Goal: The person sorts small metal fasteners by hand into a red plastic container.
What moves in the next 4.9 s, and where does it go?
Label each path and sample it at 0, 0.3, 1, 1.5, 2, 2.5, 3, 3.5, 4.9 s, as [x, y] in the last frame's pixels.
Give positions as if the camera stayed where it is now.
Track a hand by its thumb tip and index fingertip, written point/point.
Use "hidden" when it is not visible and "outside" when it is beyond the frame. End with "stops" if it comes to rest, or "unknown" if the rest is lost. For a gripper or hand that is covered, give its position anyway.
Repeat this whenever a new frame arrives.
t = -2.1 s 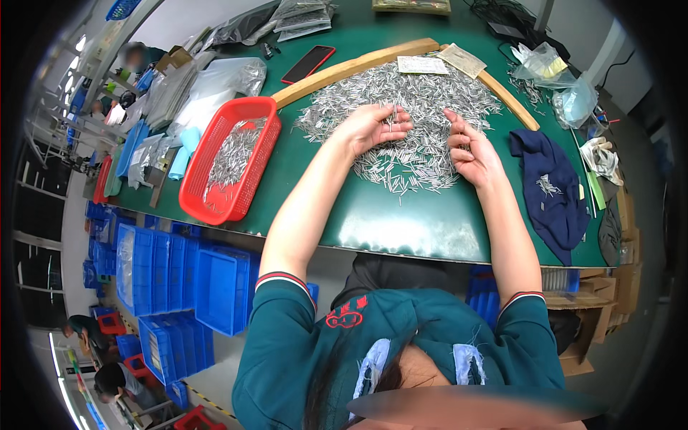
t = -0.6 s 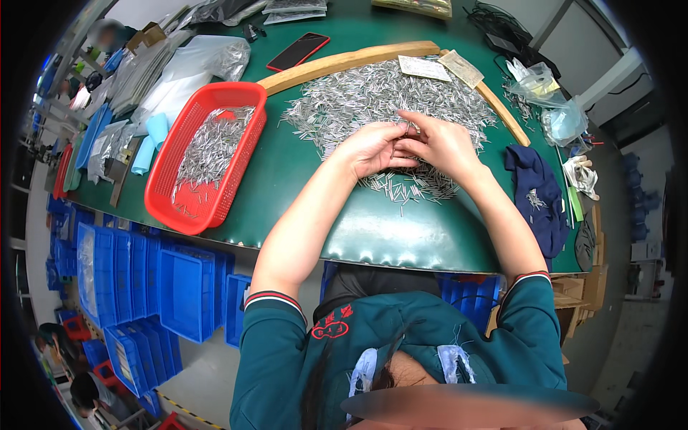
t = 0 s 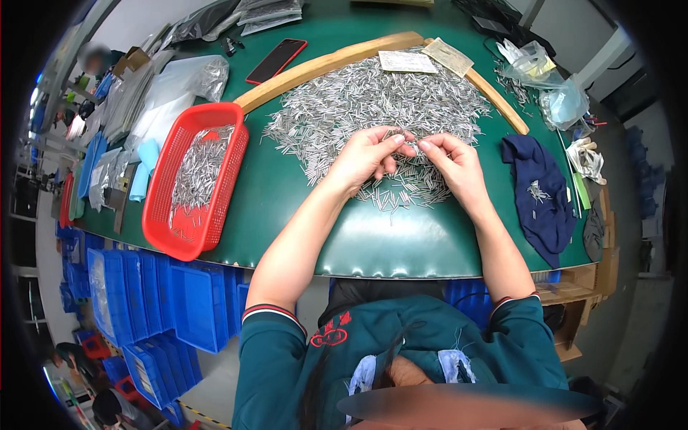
bunch of small metal pins: [406, 140] [400, 140] [409, 147] [409, 155] [418, 157] [423, 149] [427, 149] [429, 146] [437, 169]
left hand: [402, 138]/[410, 140] [406, 144]/[412, 139] [410, 151]/[417, 139] [409, 158]/[418, 140] [416, 164]/[421, 142] [417, 162]/[424, 137] [421, 165]/[426, 133] [420, 162]/[430, 133] [428, 165]/[439, 154]
right hand: [425, 147]/[420, 144] [421, 151]/[416, 148] [424, 149]/[417, 149] [414, 160]/[419, 157] [422, 150]/[420, 162] [426, 148]/[422, 157] [429, 145]/[424, 152] [432, 144]/[427, 150] [429, 145]/[433, 159]

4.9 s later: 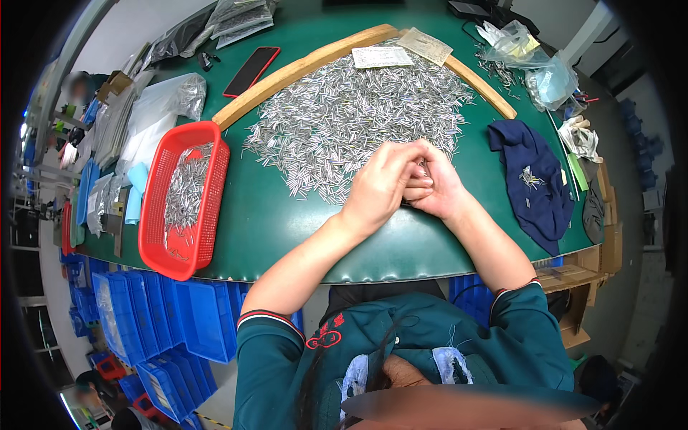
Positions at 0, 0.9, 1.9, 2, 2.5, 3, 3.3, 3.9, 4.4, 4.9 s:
bunch of small metal pins: [420, 167] [403, 162] [411, 153] [406, 151] [400, 144] [400, 146] [400, 149] [405, 146] [422, 164] [428, 156]
left hand: [409, 164]/[419, 151] [398, 169]/[388, 124] [372, 139]/[372, 131] [377, 141]/[377, 133] [390, 150]/[392, 138] [391, 146]/[395, 133] [392, 157]/[396, 138] [395, 154]/[401, 136] [399, 157]/[406, 141] [388, 141]/[396, 137]
right hand: [411, 141]/[415, 156] [393, 153]/[389, 151] [414, 130]/[404, 148] [402, 141]/[399, 152] [407, 138]/[398, 141] [400, 152]/[398, 146] [400, 145]/[399, 147] [410, 135]/[408, 148] [417, 127]/[409, 149] [422, 131]/[423, 147]

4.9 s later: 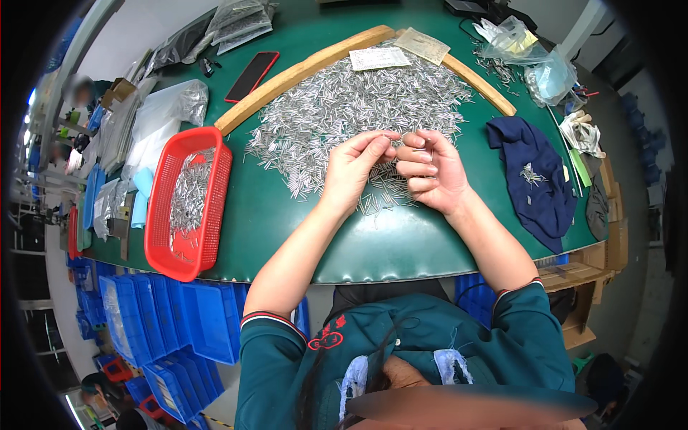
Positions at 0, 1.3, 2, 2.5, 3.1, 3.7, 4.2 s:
bunch of small metal pins: [426, 155] [404, 142] [422, 161] [418, 167] [437, 156] [437, 152] [432, 149]
handful of small metal pins: hidden hidden hidden hidden hidden [355, 108] [354, 122]
left hand: [385, 142]/[393, 137] [386, 144]/[396, 130] [374, 133]/[376, 109] [386, 148]/[381, 107] [381, 159]/[339, 108] [370, 113]/[360, 111] [352, 103]/[365, 112]
right hand: [419, 130]/[421, 146] [406, 137]/[402, 148] [421, 139]/[416, 150] [397, 143]/[392, 153] [437, 113]/[427, 132] [437, 111]/[427, 127] [433, 115]/[411, 123]

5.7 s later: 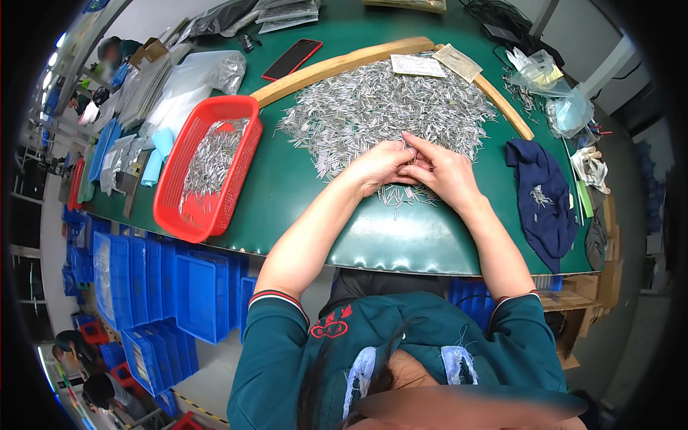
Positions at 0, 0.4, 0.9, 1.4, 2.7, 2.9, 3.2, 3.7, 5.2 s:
bunch of small metal pins: hidden hidden [443, 157] [449, 162] hidden hidden hidden hidden [441, 176]
handful of small metal pins: [413, 157] [414, 154] [401, 144] [395, 144] [399, 139] [401, 141] [409, 144] [417, 153] [426, 146]
left hand: [416, 150]/[425, 157] [415, 149]/[424, 155] [400, 136]/[411, 139] [406, 142]/[411, 142] [408, 140]/[403, 110] [410, 141]/[407, 111] [411, 147]/[410, 107] [420, 159]/[422, 115] [428, 155]/[431, 130]
right hand: [409, 166]/[408, 140] [414, 162]/[412, 142] [442, 134]/[431, 141] [453, 128]/[432, 145] [427, 144]/[415, 154] [427, 145]/[414, 151] [422, 147]/[414, 145] [423, 147]/[417, 157] [432, 142]/[431, 154]

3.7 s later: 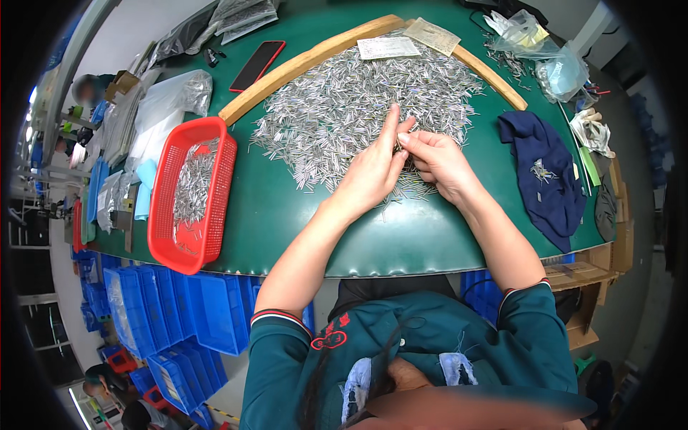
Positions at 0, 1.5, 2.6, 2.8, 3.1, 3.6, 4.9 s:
bunch of small metal pins: hidden [428, 166] [441, 150] [440, 152] [439, 150] [436, 157] hidden
handful of small metal pins: hidden hidden hidden [370, 113] [367, 128] [374, 117] [396, 134]
left hand: [403, 151]/[397, 103] [411, 146]/[410, 118] [383, 137]/[372, 121] [382, 124]/[371, 113] [351, 102]/[371, 110] [378, 116]/[388, 116] [396, 138]/[404, 121]
right hand: [404, 138]/[399, 148] [414, 130]/[414, 144] [430, 115]/[420, 125] [427, 118]/[409, 121] [433, 111]/[420, 125] [426, 115]/[412, 135] [406, 135]/[399, 137]

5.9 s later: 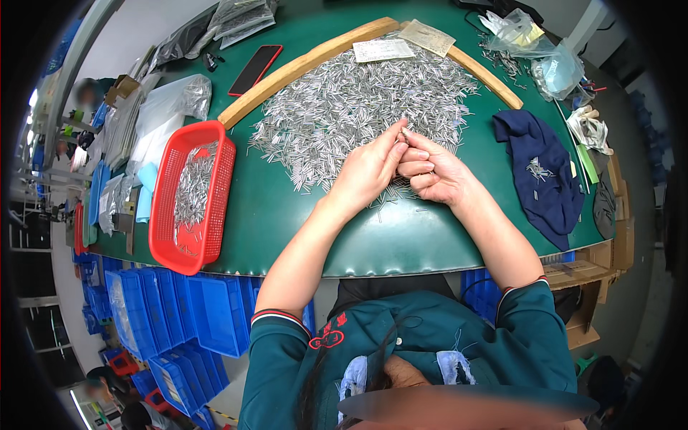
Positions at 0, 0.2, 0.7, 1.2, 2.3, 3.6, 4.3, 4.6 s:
left hand: [401, 146]/[404, 120] [401, 146]/[405, 120] [405, 149]/[408, 114] [367, 161]/[337, 117] [390, 138]/[393, 126] [398, 147]/[403, 122] [395, 141]/[402, 127] [398, 142]/[402, 131]

